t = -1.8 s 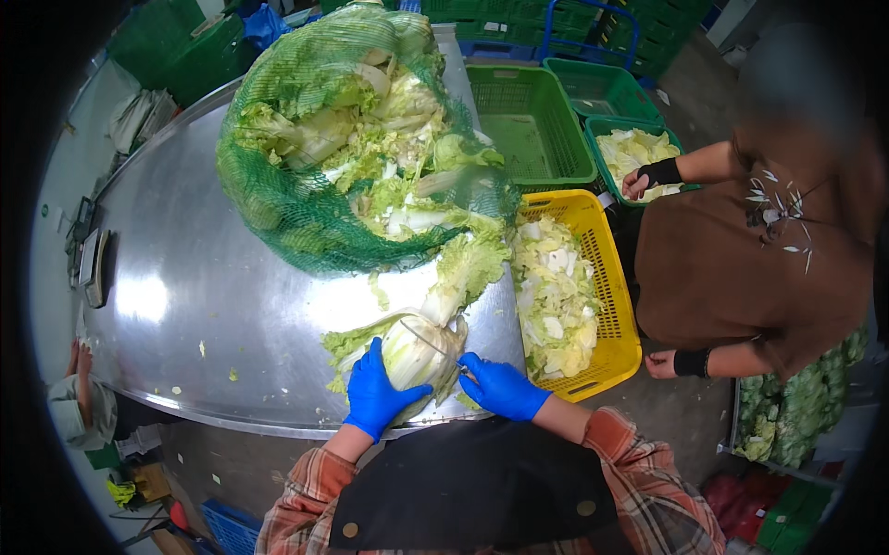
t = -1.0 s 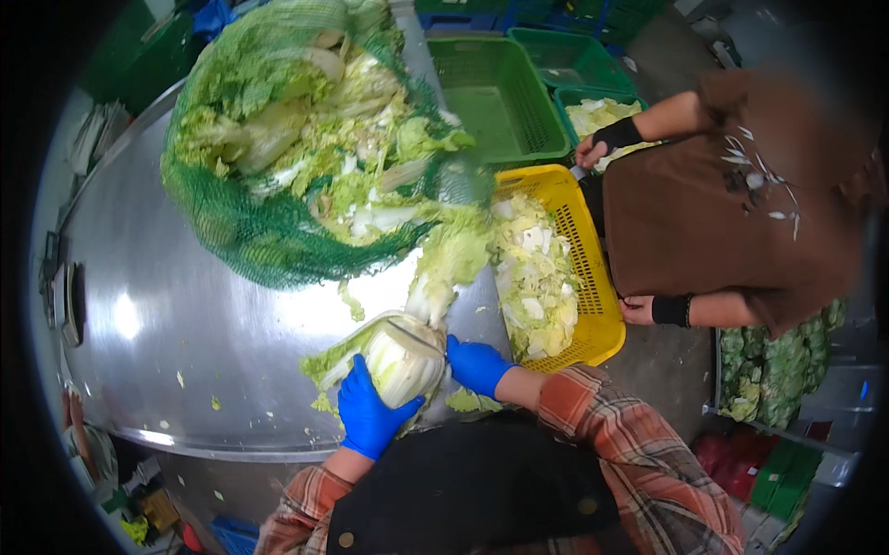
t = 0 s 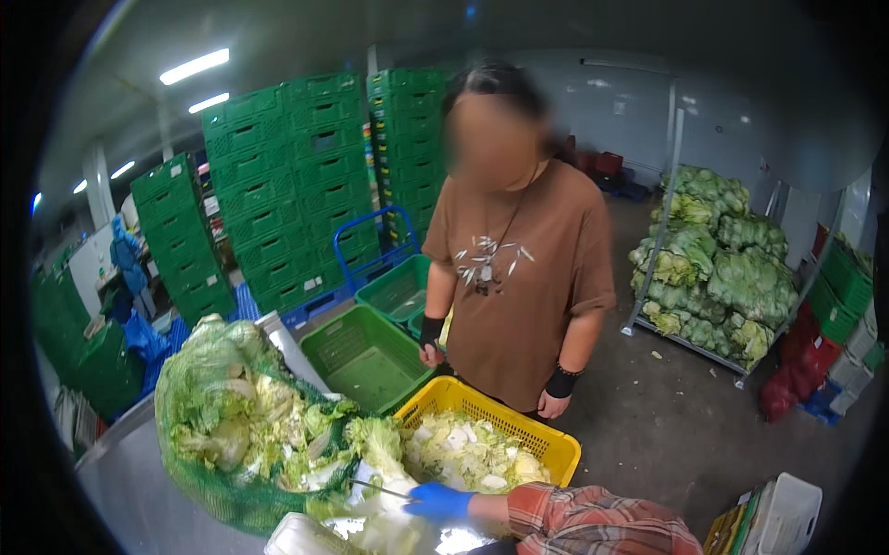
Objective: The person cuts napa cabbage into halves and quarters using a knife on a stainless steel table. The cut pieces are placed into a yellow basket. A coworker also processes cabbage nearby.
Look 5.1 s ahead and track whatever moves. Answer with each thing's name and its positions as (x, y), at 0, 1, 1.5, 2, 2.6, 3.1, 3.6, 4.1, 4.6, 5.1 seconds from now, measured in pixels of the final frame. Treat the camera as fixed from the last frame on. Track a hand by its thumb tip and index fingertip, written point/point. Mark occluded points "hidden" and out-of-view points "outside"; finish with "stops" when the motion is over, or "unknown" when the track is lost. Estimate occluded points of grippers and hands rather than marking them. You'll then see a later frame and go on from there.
napa cabbage head: (306, 538) outside outside outside outside outside outside (340, 551) outside (302, 543)
curved knife: (389, 491) (359, 508) (376, 488) (363, 529) (339, 501) (342, 515) (362, 508) (354, 517) (348, 541) (342, 527)
bunch of outer cabbage leaves: (397, 535) (397, 535) (406, 541) (380, 528) (348, 544) (348, 544) (348, 544) (348, 544) (348, 544) hidden
left hand: outside/(338, 553) (349, 553)/(369, 542) outside/(335, 544) outside/(359, 554) outside/(333, 548) outside/(354, 539) outside/(314, 533) outside/(327, 539) outside/(300, 544) outside/(290, 538)
right hand: (403, 512)/(405, 509) (379, 542)/(366, 526) (400, 514)/(379, 497) (389, 554)/(369, 539) (360, 529)/(334, 493) (362, 550)/(340, 508) (377, 545)/(365, 534) (376, 548)/(370, 533) outside/(352, 545) outside/(338, 542)

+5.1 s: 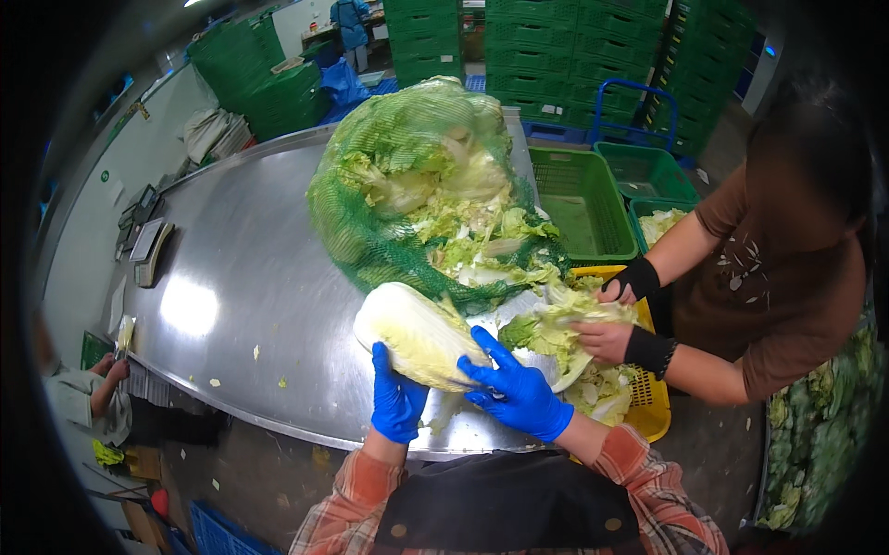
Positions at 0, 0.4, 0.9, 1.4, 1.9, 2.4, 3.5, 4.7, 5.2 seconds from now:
napa cabbage head: (420, 337) (438, 367) (458, 369) (434, 373) (402, 339) (440, 353) (447, 388) (426, 385) (395, 340)
curved knife: (481, 348) (489, 334) (480, 349) (527, 323) (497, 390) (497, 392) (510, 329) (592, 275) (560, 306)
broad pale cabbage leaf: hidden hidden hidden (507, 375) (526, 353) (526, 353) hidden hidden hidden
long pale cabbage leaf: hidden hidden hidden hidden hidden hidden hidden (501, 317) (547, 332)
left hand: (375, 344)/(404, 321) (418, 380)/(419, 344) (472, 403)/(437, 335) (414, 381)/(416, 349) (350, 346)/(380, 313) (378, 340)/(415, 316) (395, 356)/(451, 348) (387, 345)/(437, 338) (381, 348)/(374, 324)
right hand: (474, 400)/(465, 361) (476, 386)/(486, 328) (489, 389)/(475, 333) (528, 357)/(506, 318) (474, 393)/(478, 375) (487, 415)/(476, 374) (512, 346)/(488, 306) (556, 325)/(554, 304) (434, 396)/(436, 339)

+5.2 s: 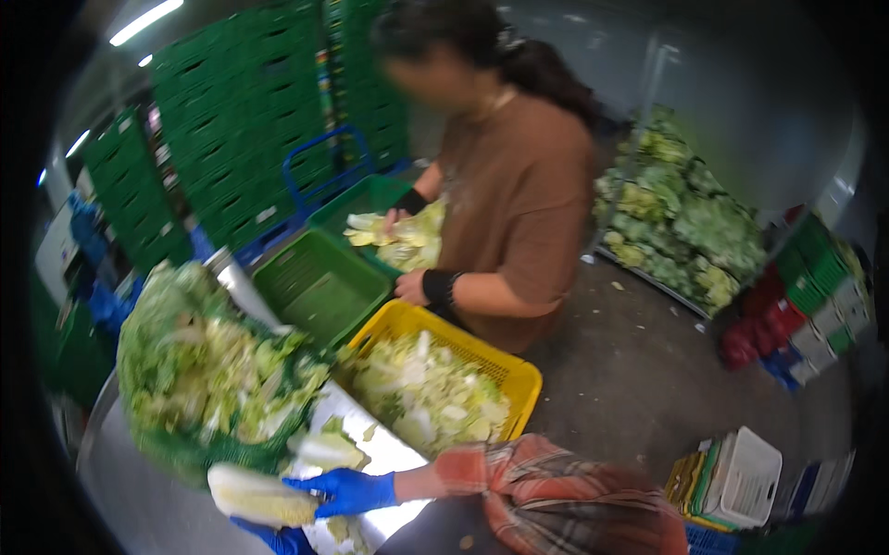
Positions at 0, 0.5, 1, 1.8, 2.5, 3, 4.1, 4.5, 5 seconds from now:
napa cabbage head: (264, 497) (362, 471) (233, 512) (226, 488) (170, 502) (209, 508) (209, 516) (230, 519) (227, 541)
curved knife: (333, 391) (328, 435) (312, 453) (311, 460) (313, 460) (299, 445) (319, 475) (331, 463) (393, 414)
left hand: (264, 509)/(249, 493) (277, 457)/(279, 430) (318, 503)/(298, 473) (286, 480)/(306, 455) (242, 495)/(242, 467) (300, 496)/(276, 463) (307, 505)/(311, 474) (331, 503)/(316, 471) outside/(243, 535)
right hand: (320, 518)/(283, 478) (354, 474)/(345, 463) (345, 489)/(303, 441) (334, 491)/(333, 463) (327, 490)/(300, 457) (331, 486)/(295, 434) (349, 463)/(326, 460) (356, 455)/(346, 453) (407, 423)/(415, 421)

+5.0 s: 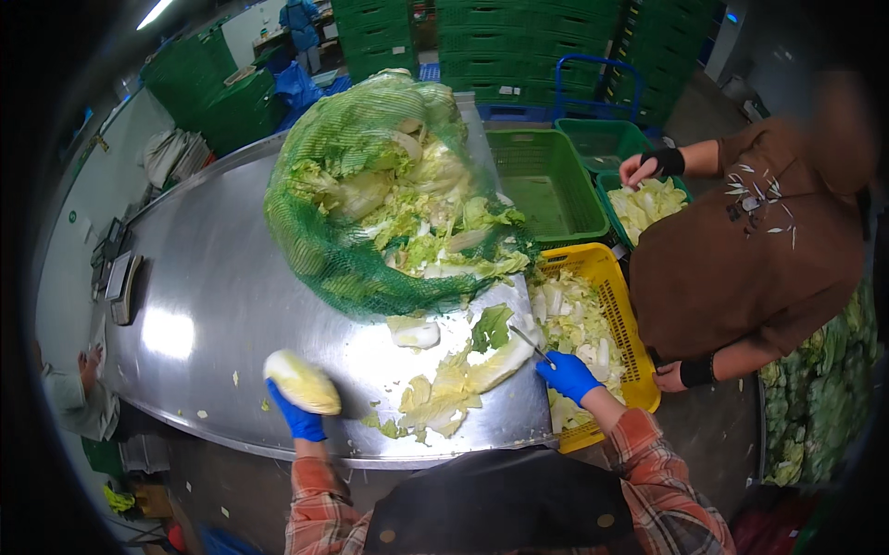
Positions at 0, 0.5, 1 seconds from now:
napa cabbage head: (301, 383) (183, 340) (183, 340)
curved knife: (533, 347) (551, 341) (527, 368)
long pale cabbage leaf: (497, 365) (533, 366) (533, 366)
left hand: (268, 381)/(293, 361) (408, 351)/(396, 336) (345, 263)/(346, 243)
right hand: (540, 364)/(545, 365) (550, 362)/(546, 373) (526, 397)/(531, 382)

